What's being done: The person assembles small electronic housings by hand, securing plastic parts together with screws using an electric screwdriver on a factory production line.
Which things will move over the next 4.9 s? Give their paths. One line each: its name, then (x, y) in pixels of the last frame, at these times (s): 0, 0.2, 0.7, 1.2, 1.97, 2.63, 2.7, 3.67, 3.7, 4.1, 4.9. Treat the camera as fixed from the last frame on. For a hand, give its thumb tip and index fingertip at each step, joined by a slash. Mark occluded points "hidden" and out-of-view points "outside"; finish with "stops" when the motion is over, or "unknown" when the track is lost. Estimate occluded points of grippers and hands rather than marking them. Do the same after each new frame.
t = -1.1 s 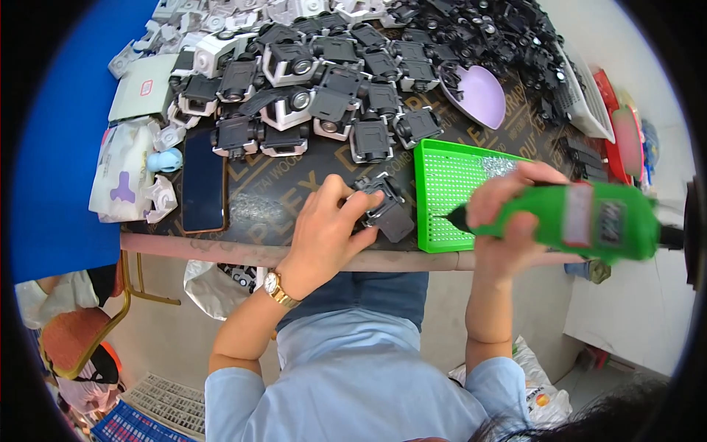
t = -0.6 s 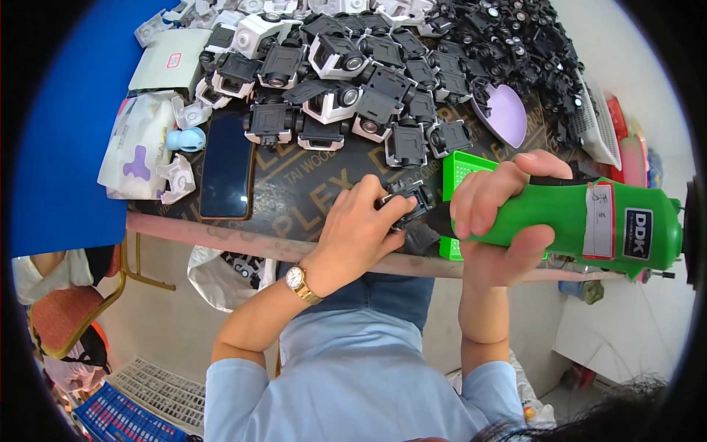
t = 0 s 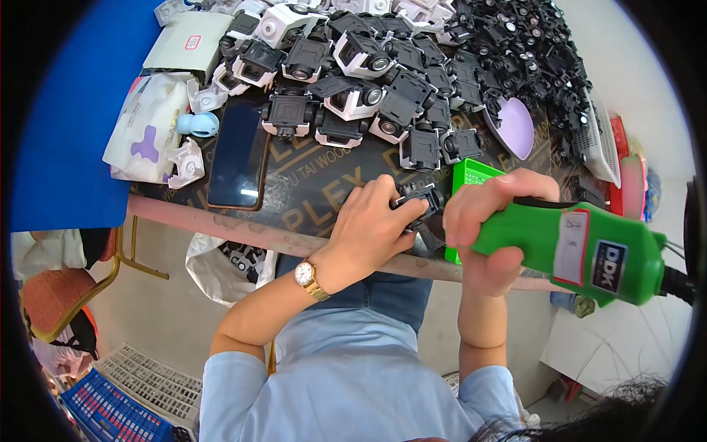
green electric screwdriver: (563, 245) (552, 244) (542, 219) (589, 256) (580, 239) (581, 243) (590, 252) (600, 234) (597, 232) (581, 211) (542, 206)
black and white toy car housing: (421, 212) (423, 205) (427, 207) (401, 235) (244, 275) hidden hidden hidden hidden hidden hidden
black and white toy car housing: (400, 105) (400, 105) (400, 105) (400, 105) (400, 105) (400, 105) (400, 105) (408, 227) (408, 227) (428, 218) (431, 214)
left hand: (405, 234)/(421, 208) (410, 230)/(422, 210) (417, 237)/(425, 206) (396, 265)/(397, 237) (245, 282)/(239, 269) (365, 153)/(378, 122) (382, 132)/(394, 111) (386, 243)/(413, 224) (388, 242)/(415, 223) (406, 236)/(430, 217) (418, 240)/(433, 223)
right hand: (506, 270)/(500, 167) (472, 261)/(488, 185) (460, 213)/(486, 165) (571, 265)/(573, 204) (553, 259)/(549, 186) (554, 256)/(553, 198) (567, 268)/(562, 203) (577, 294)/(557, 170) (571, 288)/(550, 163) (530, 250)/(516, 138) (464, 184)/(489, 157)

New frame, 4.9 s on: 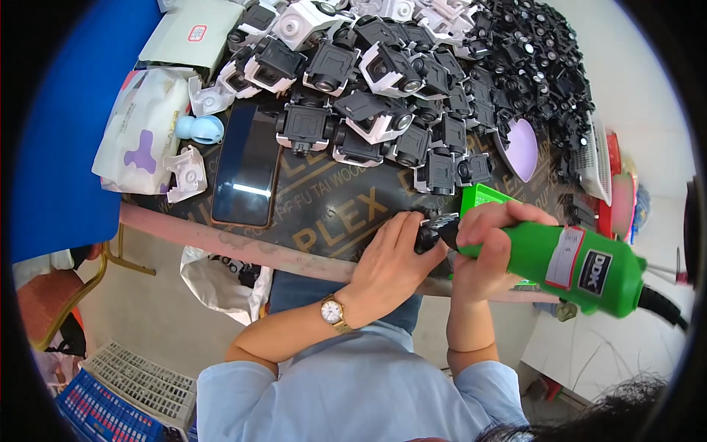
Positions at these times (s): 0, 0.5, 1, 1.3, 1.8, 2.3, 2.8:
green electric screwdriver: (556, 256) (587, 266) (579, 264) (589, 274) (592, 249) (572, 236) (574, 243)
left hand: (424, 259)/(441, 243) (411, 256)/(436, 234) (407, 256)/(433, 233) (407, 257)/(435, 235) (412, 257)/(439, 235) stops
right hand: (493, 231)/(512, 200) (569, 268)/(571, 211) (550, 265)/(556, 217) (568, 284)/(571, 221) (575, 265)/(561, 177) (524, 240)/(522, 190) (523, 215)/(535, 187)

